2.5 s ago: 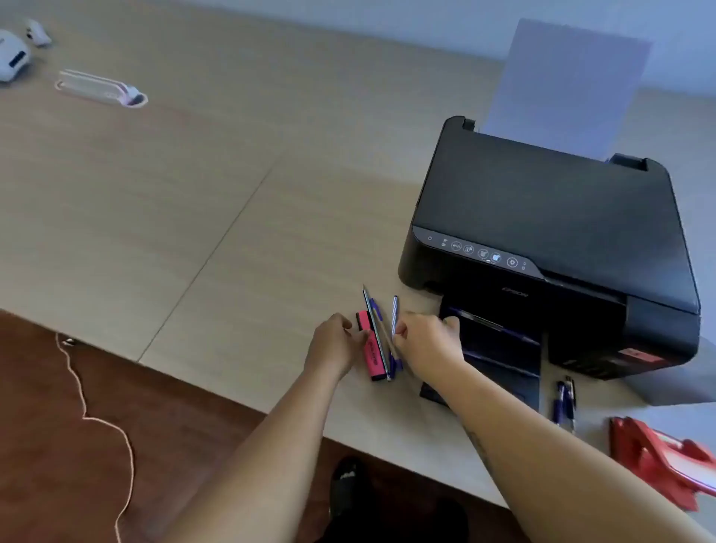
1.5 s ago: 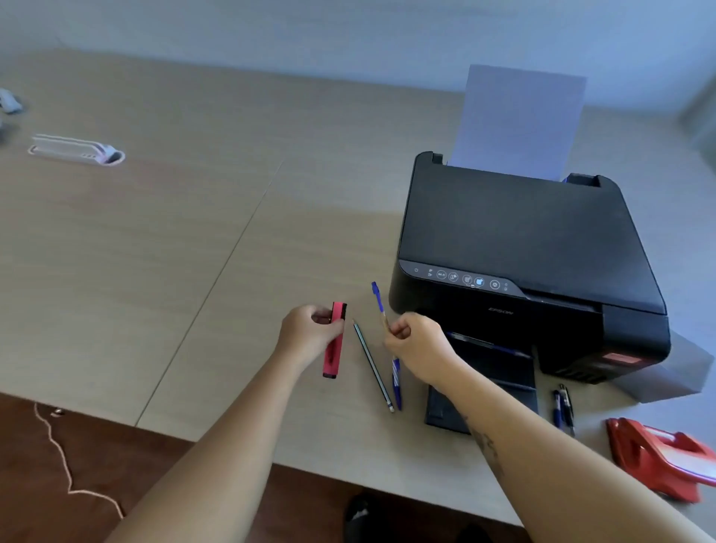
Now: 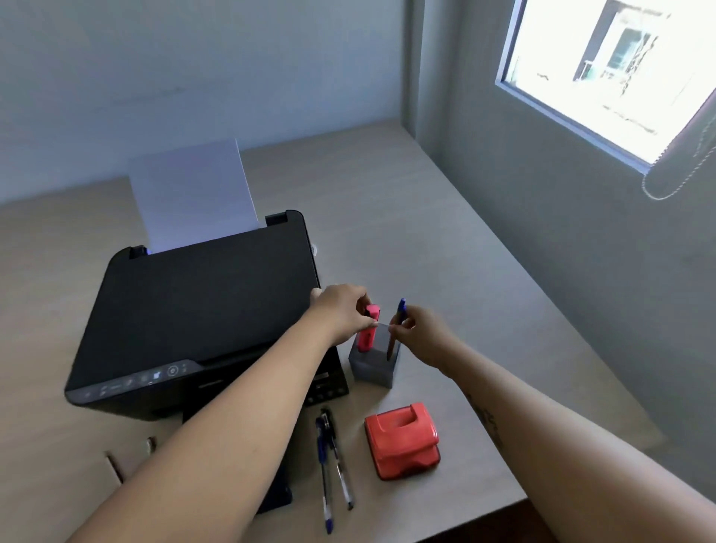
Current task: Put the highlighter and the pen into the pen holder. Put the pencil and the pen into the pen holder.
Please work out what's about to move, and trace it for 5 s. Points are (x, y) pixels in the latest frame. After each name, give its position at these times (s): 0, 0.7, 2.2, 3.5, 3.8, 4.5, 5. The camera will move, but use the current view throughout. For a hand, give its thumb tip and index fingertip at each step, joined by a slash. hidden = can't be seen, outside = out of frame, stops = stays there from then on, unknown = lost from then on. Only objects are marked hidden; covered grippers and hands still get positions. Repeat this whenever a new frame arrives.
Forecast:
pink highlighter: (368, 328) (385, 350) stops
tan pen with blue cap: (396, 328) (379, 334) stops
dark striped pencil: (114, 468) (114, 468) (109, 504) (21, 306) (225, 245) (372, 293) (378, 323)
blue striped pen: (151, 446) hidden (141, 489) (100, 293) (280, 234) (403, 291) (388, 324)
gray square pen holder: (375, 357) (381, 355) (386, 348) stops
left hand: (379, 316)/(370, 307) (370, 366)/(361, 330) (97, 488)/(85, 504) (21, 293)/(12, 297) (223, 235)/(220, 237) (376, 294)/(368, 293) (378, 315)/(373, 314)
right hand: (393, 325)/(394, 327) (384, 381)/(402, 328) (142, 473)/(148, 472) (105, 303)/(110, 299) (285, 245)/(288, 239) (401, 296)/(403, 291) (404, 314)/(406, 310)

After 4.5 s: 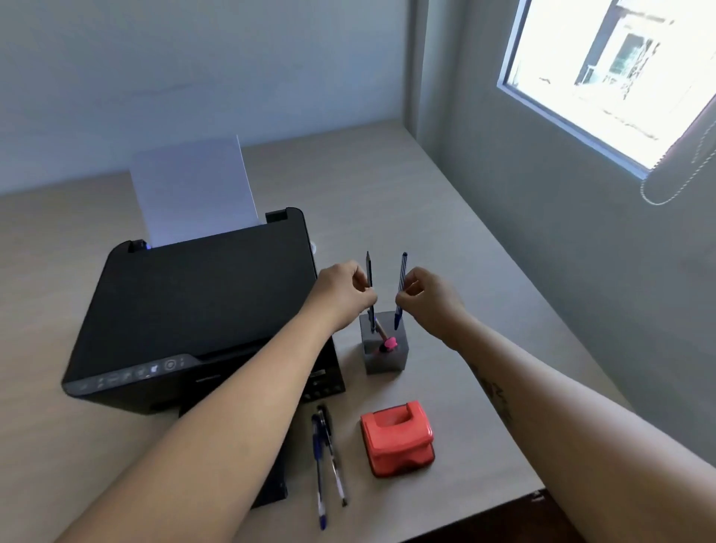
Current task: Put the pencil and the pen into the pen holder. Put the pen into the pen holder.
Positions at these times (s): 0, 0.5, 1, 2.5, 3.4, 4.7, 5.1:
dark striped pencil: (370, 291) (379, 320) stops
blue striped pen: (401, 290) (387, 325) stops
clear pen with blue grip: hidden hidden hidden (217, 402) (300, 318) (373, 330) (372, 321)
clear pen with blue cap: (237, 444) (237, 444) (237, 444) (227, 427) (381, 297) (400, 326) hidden
left hand: (374, 293)/(366, 292) (375, 313)/(371, 313) (309, 343)/(303, 348) (169, 417)/(175, 414) (253, 314)/(255, 313) (381, 320)/(368, 314) (372, 318)/(362, 305)
right hand: (399, 295)/(401, 291) (401, 314)/(404, 310) (361, 324)/(361, 325) (261, 427)/(258, 427) (413, 316)/(415, 318) (396, 314)/(400, 313) (405, 304)/(411, 298)

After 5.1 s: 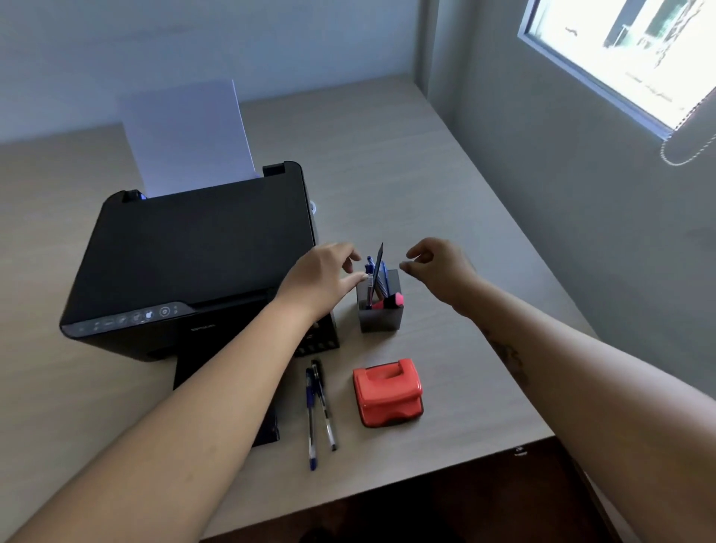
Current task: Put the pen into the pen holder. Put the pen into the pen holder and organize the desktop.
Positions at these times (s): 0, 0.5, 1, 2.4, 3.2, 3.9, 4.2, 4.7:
clear pen with blue grip and end: (311, 419) (311, 419) (308, 412) (347, 316) (365, 279) hidden hidden hidden
clear pen with black cap: (326, 404) (326, 404) (323, 404) (407, 317) (382, 282) (372, 242) stops
red hole punch: (388, 392) (388, 392) (388, 392) (388, 392) (388, 392) (388, 392) (382, 395) (409, 365)
left hand: (365, 273)/(356, 260) (331, 390)/(327, 395) (309, 458)/(304, 463) (324, 352)/(320, 358) (365, 256)/(359, 260) (378, 302)/(369, 260) (382, 315)/(376, 257) (381, 307)/(376, 264)
right hand: (401, 261)/(408, 255) (349, 359)/(349, 362) (332, 440)/(331, 444) (432, 334)/(434, 340) (382, 262)/(383, 257) (404, 313)/(408, 305) (365, 389)/(385, 378) (394, 386)/(413, 375)

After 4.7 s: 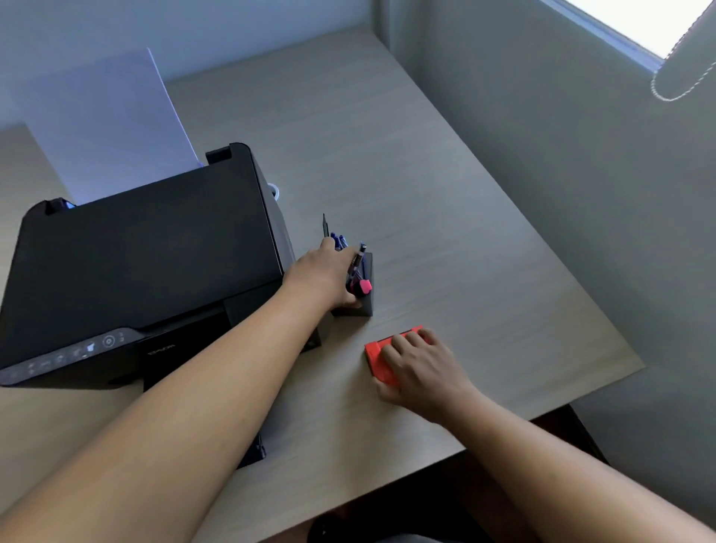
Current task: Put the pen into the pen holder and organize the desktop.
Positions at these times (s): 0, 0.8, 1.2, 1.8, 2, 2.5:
red hole punch: (396, 356) (402, 253) stops
gray square pen holder: (354, 288) (343, 262) (343, 258) (330, 270) stops
left hand: (358, 299)/(348, 251) (356, 274)/(332, 234) (357, 271)/(329, 226) (216, 247)/(191, 220) (137, 282)/(108, 251) (77, 310)/(54, 282)
right hand: (381, 382)/(401, 366) (387, 255)/(404, 247) (384, 253)/(396, 236) (308, 204)/(316, 175) (223, 245)/(233, 207) (182, 266)/(192, 226)

